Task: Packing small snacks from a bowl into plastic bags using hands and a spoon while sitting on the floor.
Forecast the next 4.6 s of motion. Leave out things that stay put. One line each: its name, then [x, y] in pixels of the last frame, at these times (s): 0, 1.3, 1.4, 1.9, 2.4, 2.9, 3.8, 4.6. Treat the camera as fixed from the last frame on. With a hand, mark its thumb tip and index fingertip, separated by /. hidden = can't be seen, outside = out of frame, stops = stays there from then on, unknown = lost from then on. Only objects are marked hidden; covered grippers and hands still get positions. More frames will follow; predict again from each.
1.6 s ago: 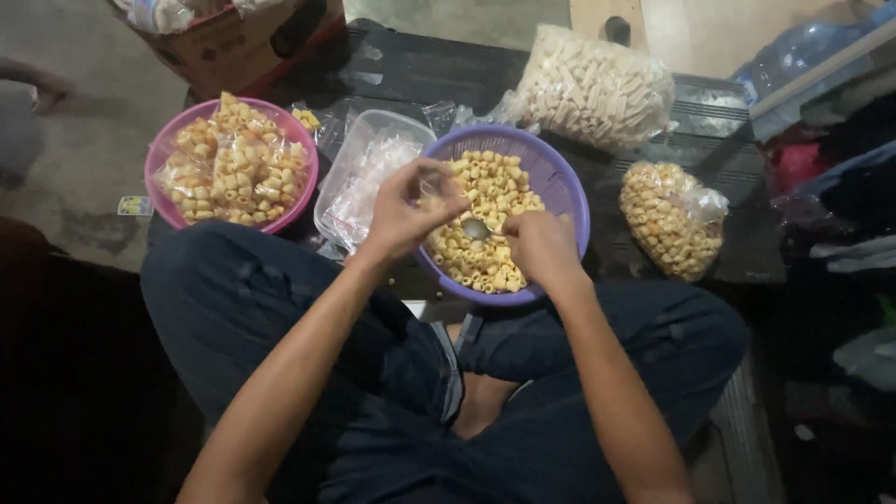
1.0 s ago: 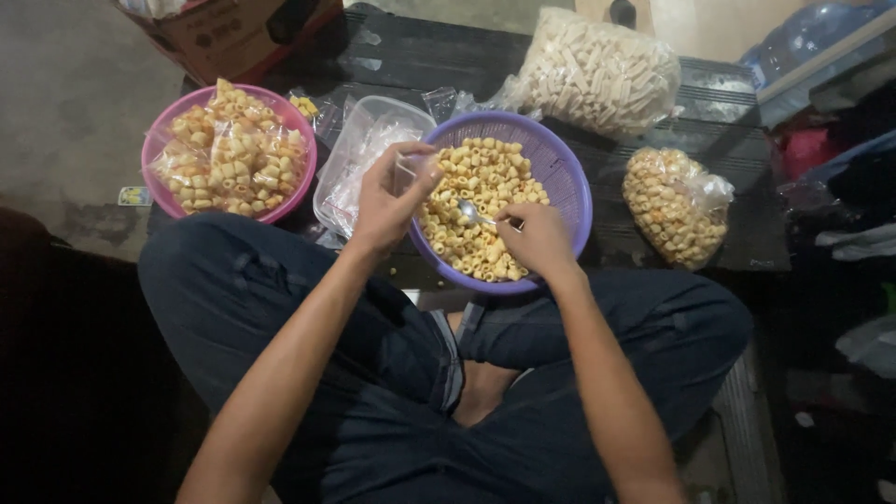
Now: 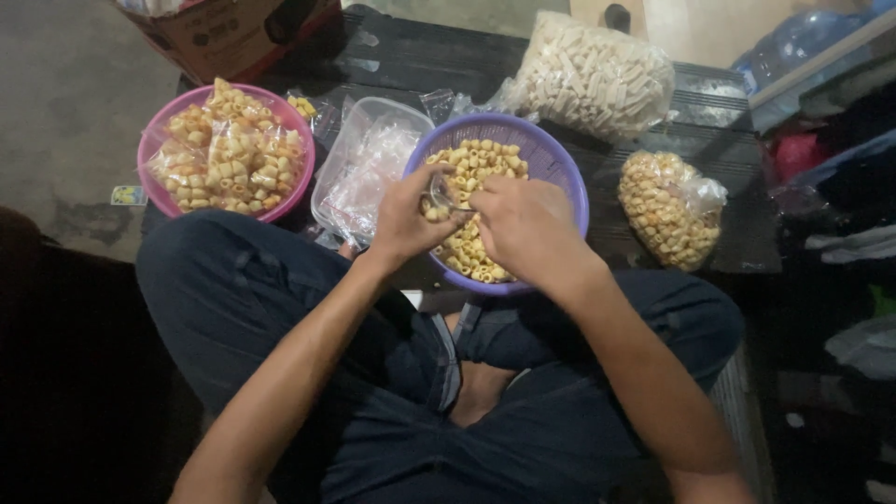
metal spoon: [456, 203] [483, 228] [488, 231] [490, 228] [505, 195] [515, 178] [482, 232] [482, 216]
small clear plastic bag: [437, 202] [411, 166] [410, 169] [399, 178] [452, 203] [397, 173] [381, 171] [455, 219]
left hand: [466, 214]/[454, 172] [445, 166]/[422, 140] [446, 173]/[416, 138] [428, 173]/[413, 151] [473, 210]/[457, 180] [436, 170]/[419, 164] [417, 167]/[398, 144] [472, 227]/[460, 193]
right hand: [482, 221]/[483, 217] [508, 236]/[506, 234] [507, 234]/[507, 229] [515, 234]/[516, 228] [545, 205]/[543, 193] [547, 198]/[544, 191] [509, 233]/[505, 230] [513, 219]/[514, 214]

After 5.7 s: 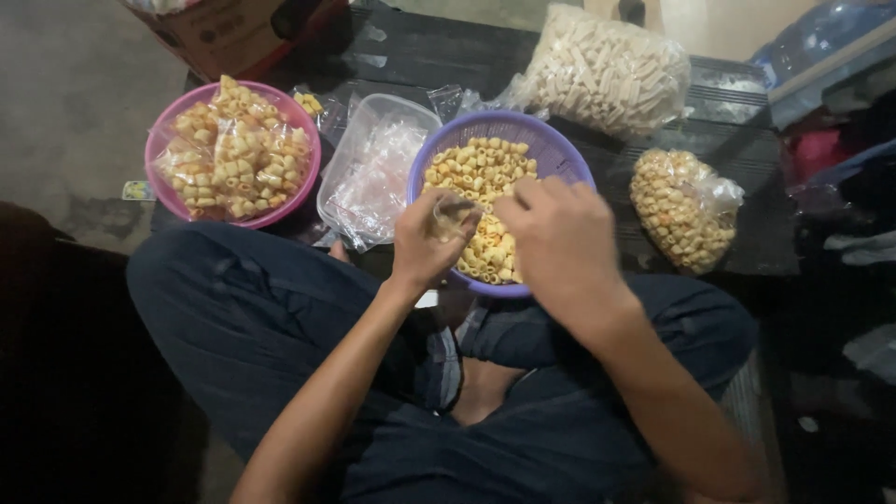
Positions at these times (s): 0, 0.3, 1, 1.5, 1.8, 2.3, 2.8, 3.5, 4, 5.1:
metal spoon: [476, 206] [530, 162] [498, 223] [497, 228] [498, 223] [479, 217] [486, 202] [477, 216] [491, 182] [479, 223]
small clear plastic bag: [449, 220] [419, 197] [423, 193] [407, 202] [432, 218] [462, 220] [458, 211] [458, 220] [442, 210] [399, 209]
left hand: [476, 218]/[463, 201] [452, 194]/[433, 179] [454, 187]/[436, 176] [436, 202]/[420, 172] [450, 216]/[436, 178] [476, 224]/[473, 179] [479, 219]/[458, 185] [490, 215]/[465, 193] [477, 197]/[458, 189] [434, 197]/[413, 175]
right hand: [521, 226]/[509, 217] [573, 181]/[570, 173] [525, 229]/[522, 226] [516, 232]/[516, 226] [524, 228]/[523, 219] [507, 223]/[503, 221] [529, 220]/[514, 204] [513, 233]/[500, 219] [533, 199]/[532, 191] [498, 228]/[497, 219]

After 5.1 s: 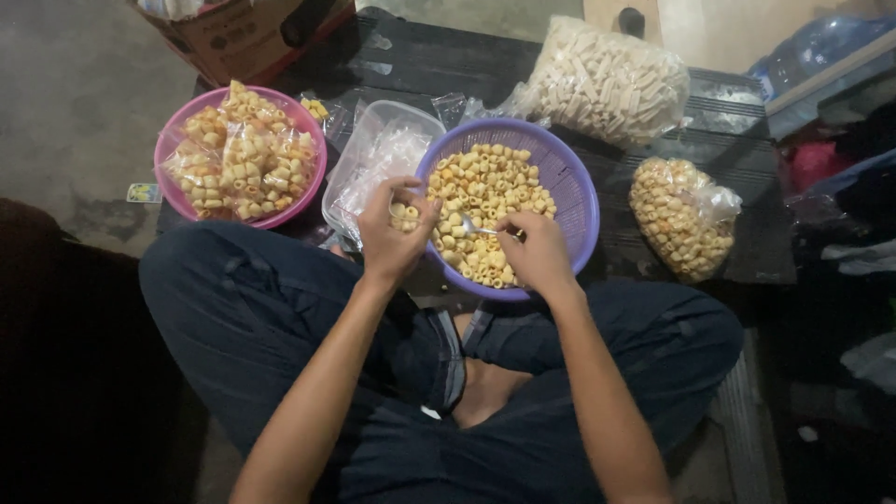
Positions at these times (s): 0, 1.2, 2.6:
metal spoon: [482, 230] [477, 185] [472, 231]
small clear plastic bag: [405, 214] [441, 212] [422, 202]
left hand: [439, 203]/[419, 181] [469, 200]/[450, 174] [460, 193]/[437, 179]
right hand: [501, 235]/[500, 226] [526, 218]/[512, 199] [499, 237]/[492, 230]

